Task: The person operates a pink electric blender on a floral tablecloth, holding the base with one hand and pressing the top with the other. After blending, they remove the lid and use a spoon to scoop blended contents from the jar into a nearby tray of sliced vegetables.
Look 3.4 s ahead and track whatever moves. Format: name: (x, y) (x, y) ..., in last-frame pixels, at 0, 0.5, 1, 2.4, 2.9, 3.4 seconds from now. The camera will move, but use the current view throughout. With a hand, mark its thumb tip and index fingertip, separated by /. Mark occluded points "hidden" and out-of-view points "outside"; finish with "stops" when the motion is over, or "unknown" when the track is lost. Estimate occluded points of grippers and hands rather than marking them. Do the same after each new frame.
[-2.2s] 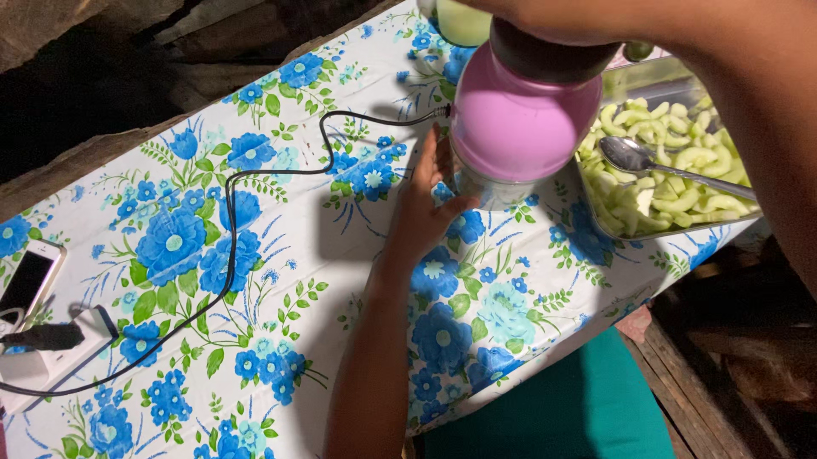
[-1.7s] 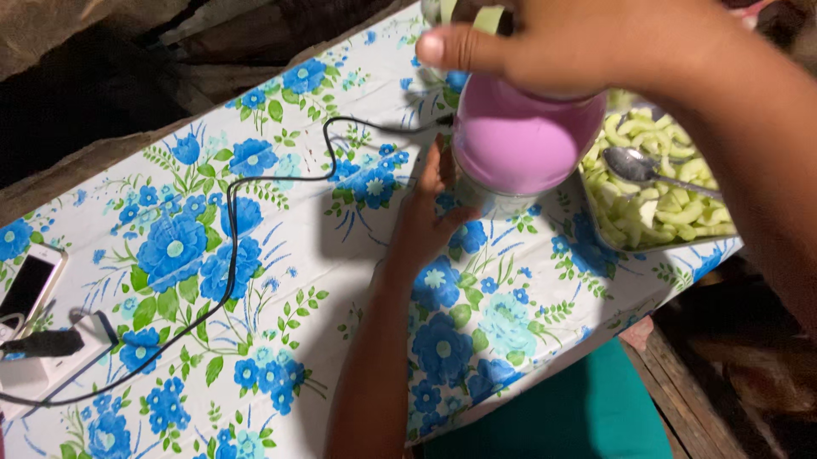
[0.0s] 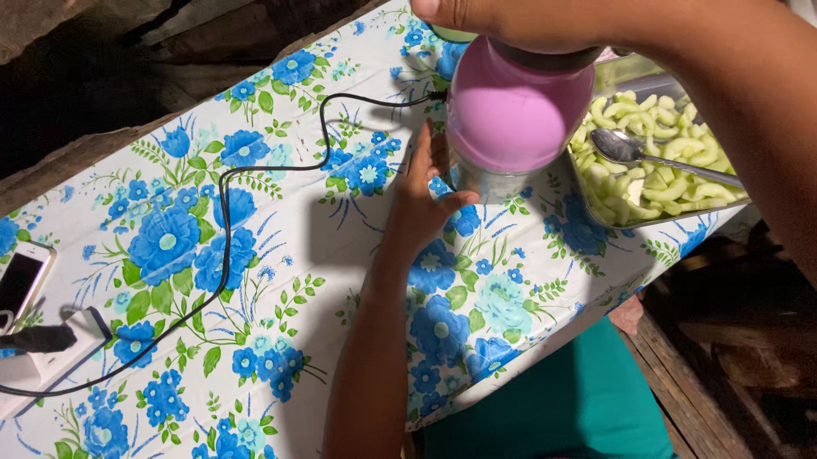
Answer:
left hand: (478, 201)/(423, 120) (428, 160)/(431, 160) (472, 191)/(443, 126) (426, 157)/(433, 162) (458, 174)/(440, 130) (461, 184)/(439, 130)

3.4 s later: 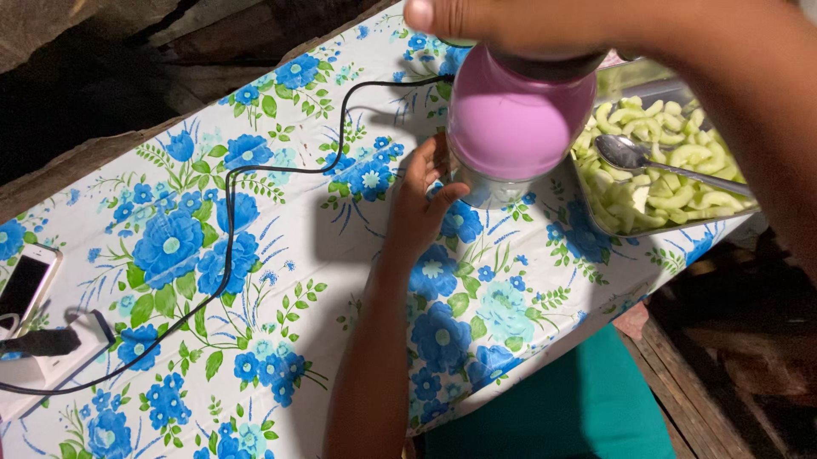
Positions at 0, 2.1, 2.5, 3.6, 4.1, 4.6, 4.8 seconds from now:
left hand: (463, 190)/(441, 135) (469, 202)/(443, 131) (445, 179)/(444, 135) (431, 164)/(425, 173) (430, 158)/(435, 162) (464, 185)/(440, 134) (461, 185)/(440, 137)

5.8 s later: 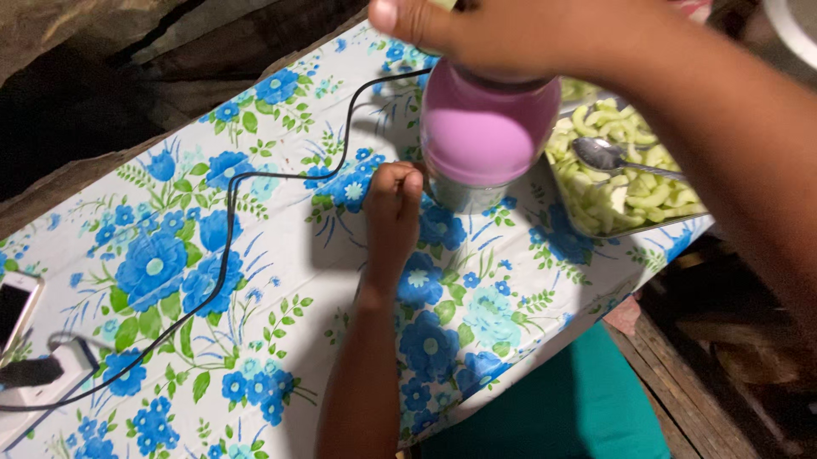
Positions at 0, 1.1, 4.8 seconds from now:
left hand: (418, 174)/(416, 175) (439, 194)/(418, 152) (473, 225)/(408, 143)

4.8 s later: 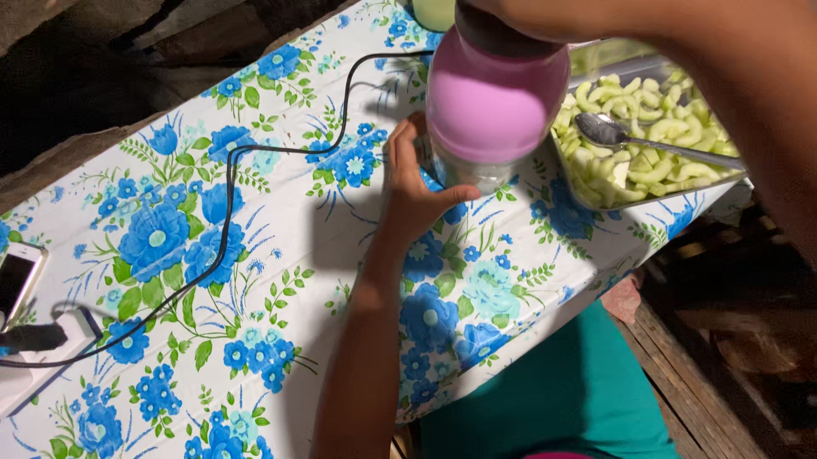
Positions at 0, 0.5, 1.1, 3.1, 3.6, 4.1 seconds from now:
left hand: (479, 199)/(415, 115) (491, 209)/(425, 116) (474, 208)/(417, 111) (430, 163)/(403, 118) (458, 194)/(409, 121) (460, 193)/(408, 118)

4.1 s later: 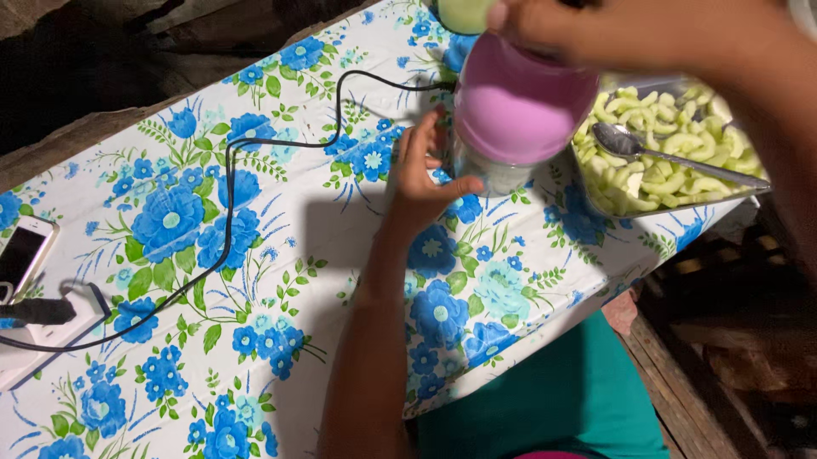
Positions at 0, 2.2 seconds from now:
left hand: (480, 190)/(430, 114) (495, 183)/(453, 97)

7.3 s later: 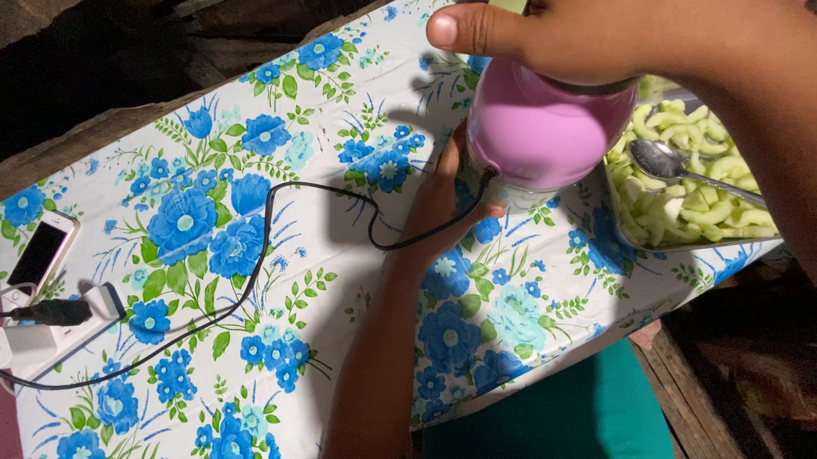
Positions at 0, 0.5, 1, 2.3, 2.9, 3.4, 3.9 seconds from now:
right hand: (456, 37)/(515, 40) (453, 9)/(500, 16) (457, 4)/(498, 3) unknown

